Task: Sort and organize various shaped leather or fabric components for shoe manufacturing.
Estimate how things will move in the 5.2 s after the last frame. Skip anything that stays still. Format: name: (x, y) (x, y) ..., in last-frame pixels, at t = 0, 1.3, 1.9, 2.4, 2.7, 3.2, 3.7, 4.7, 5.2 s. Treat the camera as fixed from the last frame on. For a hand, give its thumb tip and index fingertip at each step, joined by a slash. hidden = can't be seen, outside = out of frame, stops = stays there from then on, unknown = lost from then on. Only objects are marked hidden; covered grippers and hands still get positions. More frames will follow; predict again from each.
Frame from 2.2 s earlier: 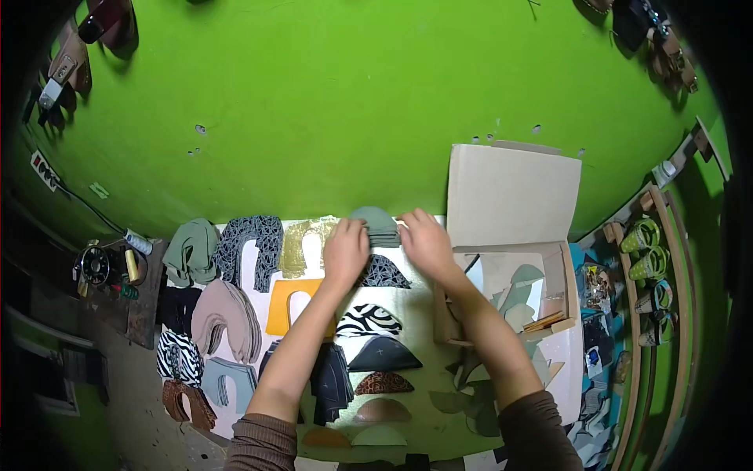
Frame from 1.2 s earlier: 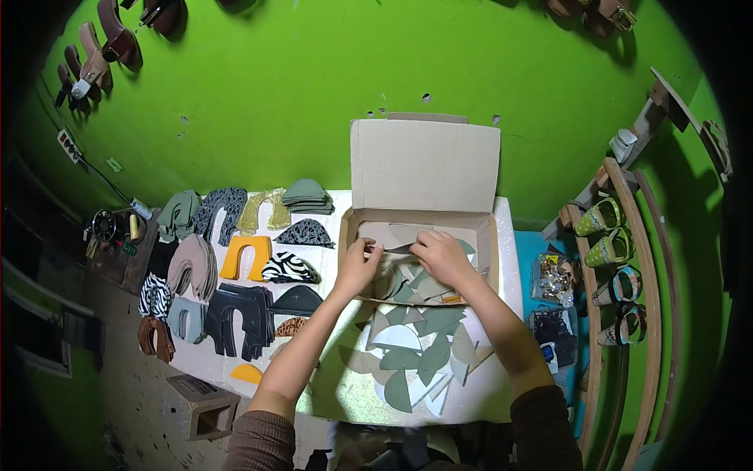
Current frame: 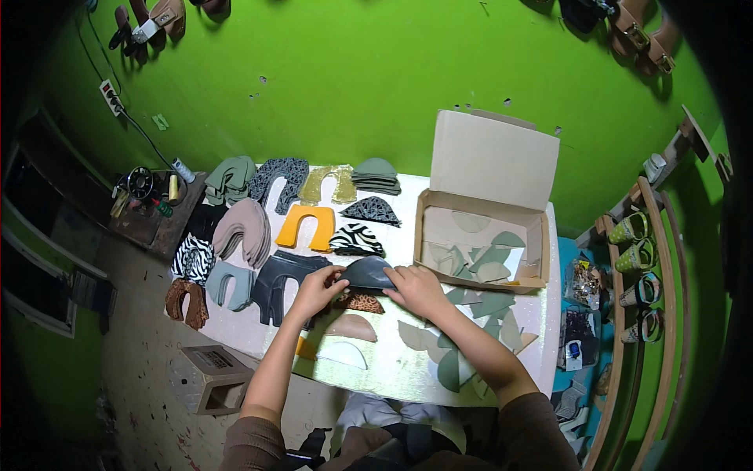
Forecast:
tan half-moon leather piece: hidden hidden hidden hidden hidden hidden hidden (490, 273) (467, 329)
left hand: (346, 283)/(342, 271) (350, 290)/(351, 268) (355, 307)/(355, 278) (362, 294)/(357, 273) (408, 323)/(408, 307) (445, 321)/(437, 299) (487, 284)/(486, 270) (483, 282)/(470, 266) (461, 329)/(463, 313)
right hand: (387, 293)/(389, 271) (376, 295)/(376, 267) (365, 307)/(371, 279) (374, 305)/(374, 282) (433, 329)/(430, 315) (492, 323)/(501, 308) (515, 254)/(511, 246) (502, 279)/(494, 278) (475, 328)/(477, 321)

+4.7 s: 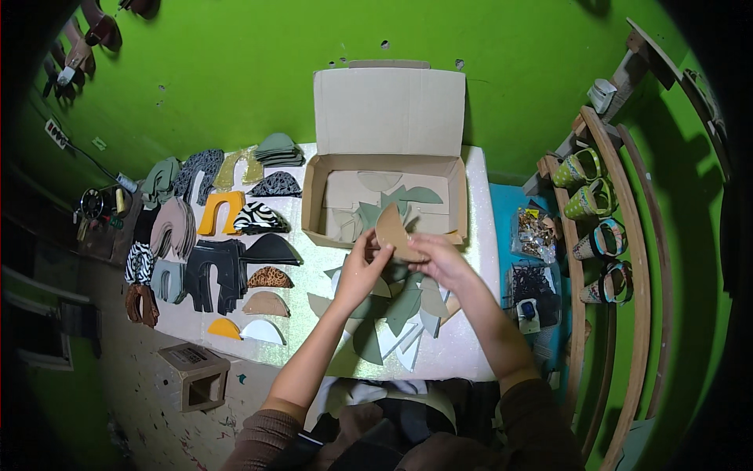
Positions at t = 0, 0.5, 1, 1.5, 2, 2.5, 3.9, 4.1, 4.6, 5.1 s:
tan half-moon leather piece: (397, 234) (380, 297) (362, 309) (342, 301) (318, 306) (311, 300) (310, 294) (307, 293) (301, 295) (300, 294)
left hand: (386, 245)/(374, 229) (370, 298)/(371, 280) (351, 309)/(356, 314) (323, 305)/(336, 311) (303, 308)/(315, 313) (294, 304)/(303, 308) (293, 301)/(301, 299) (299, 310)/(307, 300) stops
right hand: (411, 240)/(404, 239) (389, 296)/(394, 287) (369, 319)/(369, 297) (331, 322)/(337, 308) (307, 319)/(316, 305) (340, 291)/(340, 293) (330, 294)/(334, 290) (305, 305)/(308, 299) stops

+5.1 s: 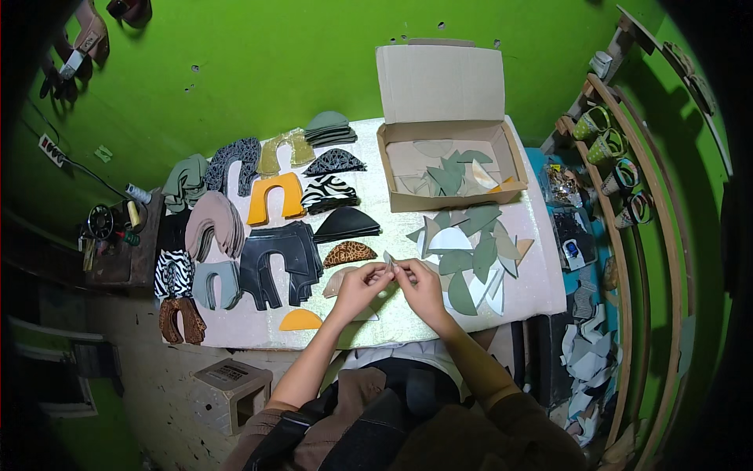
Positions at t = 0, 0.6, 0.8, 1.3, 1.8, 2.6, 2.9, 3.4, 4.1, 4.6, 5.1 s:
tan half-moon leather piece: (389, 261) (385, 259) (383, 259) (380, 257) (392, 257) (459, 245) (471, 247) (471, 258) (482, 252) (481, 266) (473, 282)
left hand: (391, 276)/(389, 268) (391, 276)/(387, 268) (391, 275)/(385, 267) (386, 274)/(381, 266) (394, 270)/(391, 265) (447, 265)/(446, 257) (460, 268)/(457, 261) (459, 274)/(458, 269) (471, 274)/(467, 268) (466, 268)/(466, 264) (458, 272)/(453, 263)
right hand: (397, 270)/(399, 267) (397, 270)/(396, 267) (396, 271)/(393, 266) (392, 271)/(390, 265) (405, 268)/(404, 264) (469, 259)/(468, 253) (476, 271)/(477, 263) (509, 235)/(510, 236) (486, 275)/(482, 266) (480, 285)/(469, 252) (468, 278)/(468, 257)

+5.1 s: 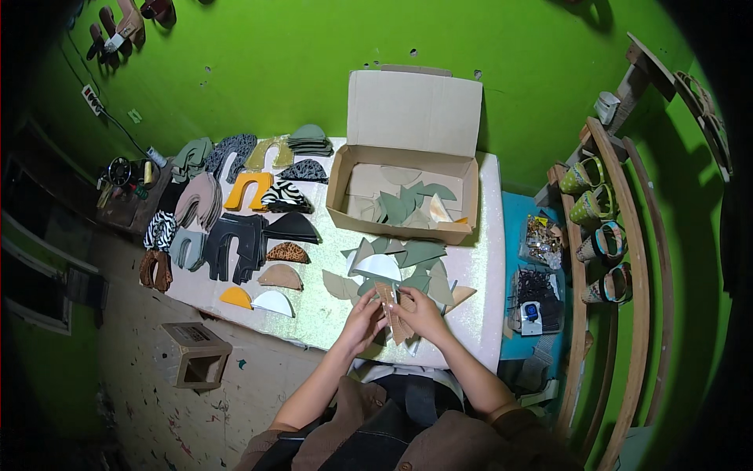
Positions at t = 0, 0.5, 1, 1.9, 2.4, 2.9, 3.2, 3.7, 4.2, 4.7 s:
tan half-moon leather piece: (395, 313) (376, 305) (331, 281) (284, 268) (295, 277) (275, 276) stops
left hand: (379, 298)/(382, 290) (369, 300)/(373, 293) (323, 277)/(331, 273) (284, 271)/(290, 262) (280, 274)/(284, 265) (265, 285)/(268, 271) (274, 295)/(275, 271) (281, 291)/(284, 269) (279, 294)/(281, 281) (302, 297)/(306, 287)
right hand: (388, 308)/(402, 288) (386, 301)/(395, 299) (348, 275)/(350, 279) (285, 277)/(298, 266) (307, 283)/(310, 265) (300, 279)/(290, 261) (296, 294)/(296, 271) (297, 295)/(299, 272) (302, 295)/(298, 285) (324, 298)/(318, 288)

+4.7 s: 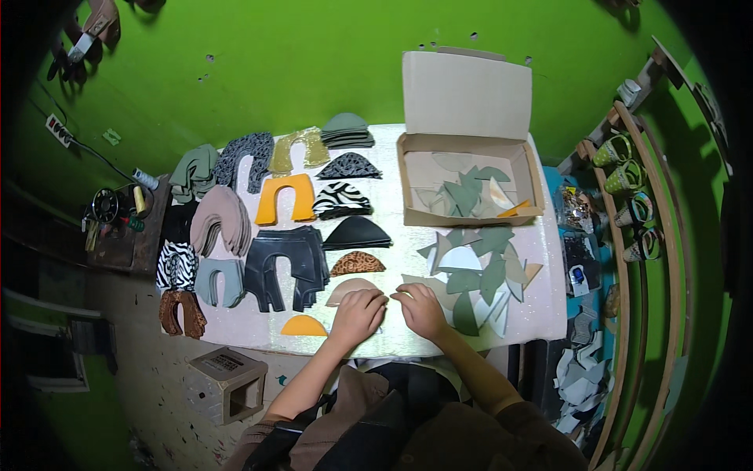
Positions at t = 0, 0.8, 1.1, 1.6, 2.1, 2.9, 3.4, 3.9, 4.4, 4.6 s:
green half-moon leather piece: (493, 277) (493, 277) (493, 282) (494, 285) (485, 287) (471, 281) (476, 277) (481, 286) (470, 289) (473, 284)
left hand: (383, 310)/(384, 298) (466, 280)/(470, 263) (463, 287)/(463, 269) (474, 285)/(464, 269) (463, 285)/(459, 277) (451, 284)/(443, 275) (454, 283)/(445, 274) (461, 285)/(460, 282) (451, 287)/(452, 289) (460, 290)/(459, 290)
right hand: (405, 304)/(396, 296) (486, 252)/(472, 239) (488, 260)/(484, 254) (481, 275)/(478, 270) (478, 276)/(472, 271) (465, 295)/(468, 273) (468, 286)/(468, 265) (474, 288)/(474, 270) (485, 283)/(487, 279) (475, 290)/(478, 286)

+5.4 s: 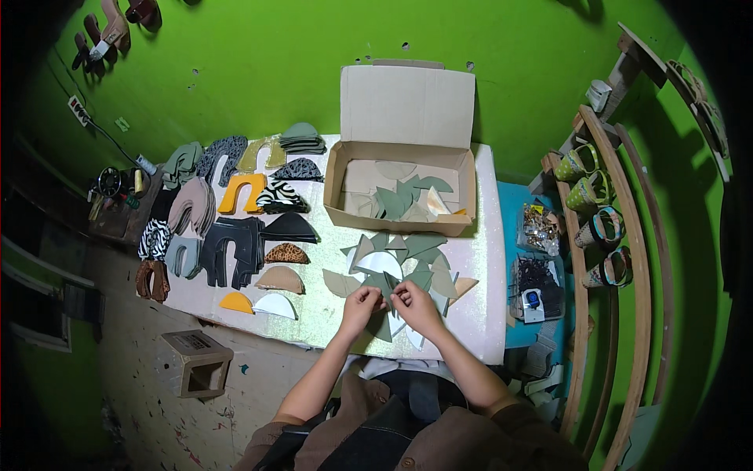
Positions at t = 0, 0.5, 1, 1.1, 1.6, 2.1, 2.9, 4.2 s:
green half-moon leather piece: (387, 291) (373, 290) (302, 255) (280, 234) (289, 146) (307, 134) (303, 129) (303, 129)
green half-moon leather piece: hidden hidden (379, 283) (379, 283) (379, 283) (379, 283) (379, 283) (387, 298)
left hand: (377, 290)/(382, 296) (363, 293)/(363, 298) (300, 257)/(303, 250) (281, 235)/(285, 226) (285, 159)/(282, 142) (297, 141)/(297, 132) (340, 225)/(360, 201) (367, 291)/(378, 289)
right hand: (391, 300)/(396, 295) (370, 308)/(375, 296) (309, 264)/(314, 238) (286, 248)/(292, 216) (302, 155)/(304, 141) (325, 144)/(328, 132) (368, 205)/(367, 197) (399, 292)/(398, 287)

